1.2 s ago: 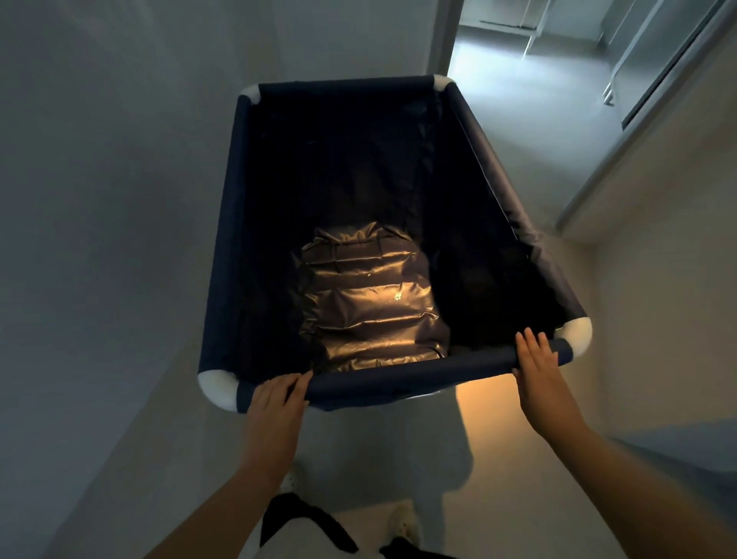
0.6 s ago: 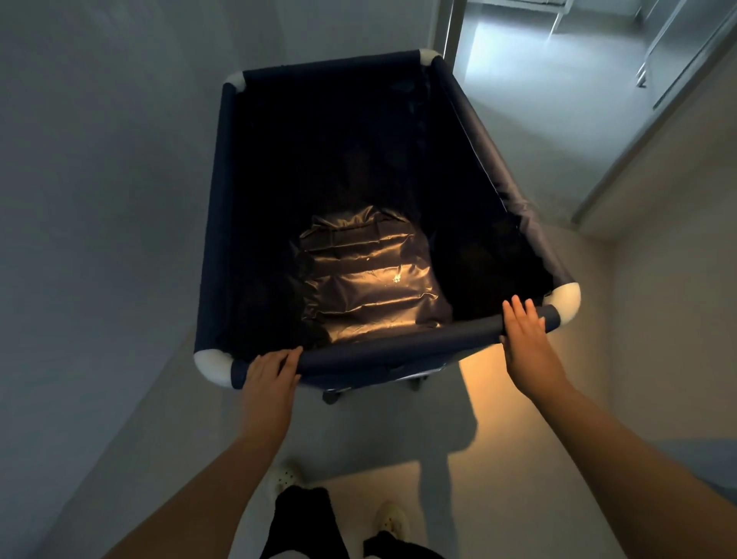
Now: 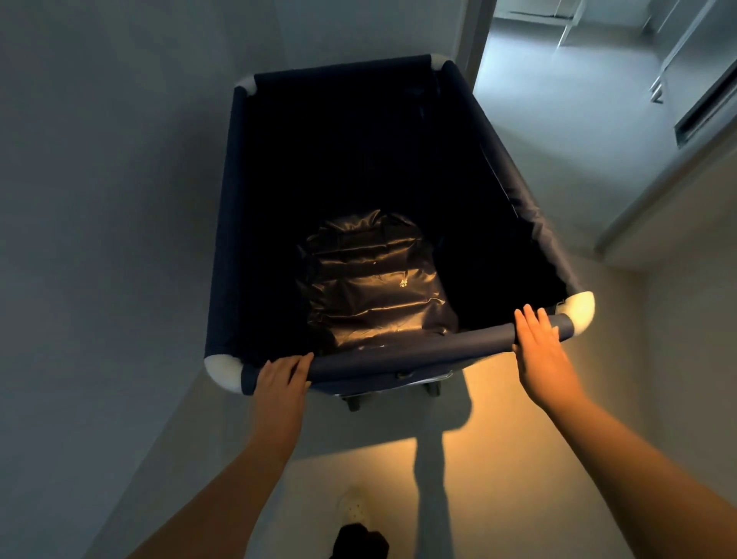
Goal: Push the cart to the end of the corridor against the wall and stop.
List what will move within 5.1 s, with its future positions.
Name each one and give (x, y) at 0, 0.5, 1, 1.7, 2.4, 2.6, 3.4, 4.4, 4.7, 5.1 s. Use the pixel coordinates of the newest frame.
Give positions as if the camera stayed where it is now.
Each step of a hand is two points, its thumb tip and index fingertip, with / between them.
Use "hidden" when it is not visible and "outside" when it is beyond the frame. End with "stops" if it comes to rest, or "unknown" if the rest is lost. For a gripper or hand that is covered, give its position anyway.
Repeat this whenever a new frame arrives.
navy fabric laundry cart: (375, 221) (345, 161) (307, 143) (268, 122) (264, 123) (258, 122) (241, 125) (250, 124) (241, 115) (256, 124)
left hand: (298, 390)/(303, 359) (253, 300)/(260, 274) (180, 251)/(191, 236) (139, 210)/(152, 196) (142, 212)/(154, 198) (145, 218)/(154, 198) (133, 219)/(147, 196) (132, 228)/(146, 201) (122, 208)/(141, 183) (131, 205)/(142, 178)
right hand: (518, 343)/(521, 309) (454, 290)/(453, 251) (363, 285)/(368, 248) (288, 254)/(297, 220) (290, 255)/(296, 221) (286, 250)/(295, 219) (284, 250)/(291, 216) (279, 264)/(277, 196) (256, 231)/(255, 180) (281, 257)/(279, 212)

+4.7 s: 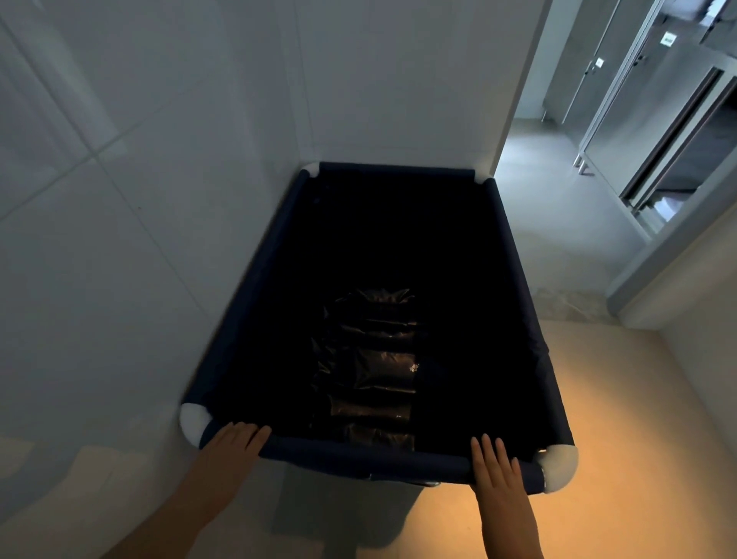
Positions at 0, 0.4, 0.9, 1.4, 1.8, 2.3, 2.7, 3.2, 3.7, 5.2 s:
navy fabric laundry cart: (390, 317) (401, 319) (411, 327) (429, 354) (437, 358) (435, 345) (420, 322) (404, 312) (395, 310) (385, 313)
left hand: (235, 471)/(263, 429) (249, 464)/(259, 419) (323, 504)/(314, 471) (357, 507)/(332, 519) (365, 521)/(338, 525) (351, 528)/(337, 493) (314, 496)/(311, 450) (301, 476)/(298, 431) (374, 465)/(363, 428) (364, 486)/(363, 431)
right hand: (462, 473)/(474, 420) (485, 491)/(471, 433) (487, 480)/(480, 433) (534, 518)/(513, 465) (553, 524)/(528, 470) outside/(531, 494) (523, 529)/(481, 462) (507, 491)/(470, 451) (505, 497)/(469, 448) (490, 478)/(468, 437)

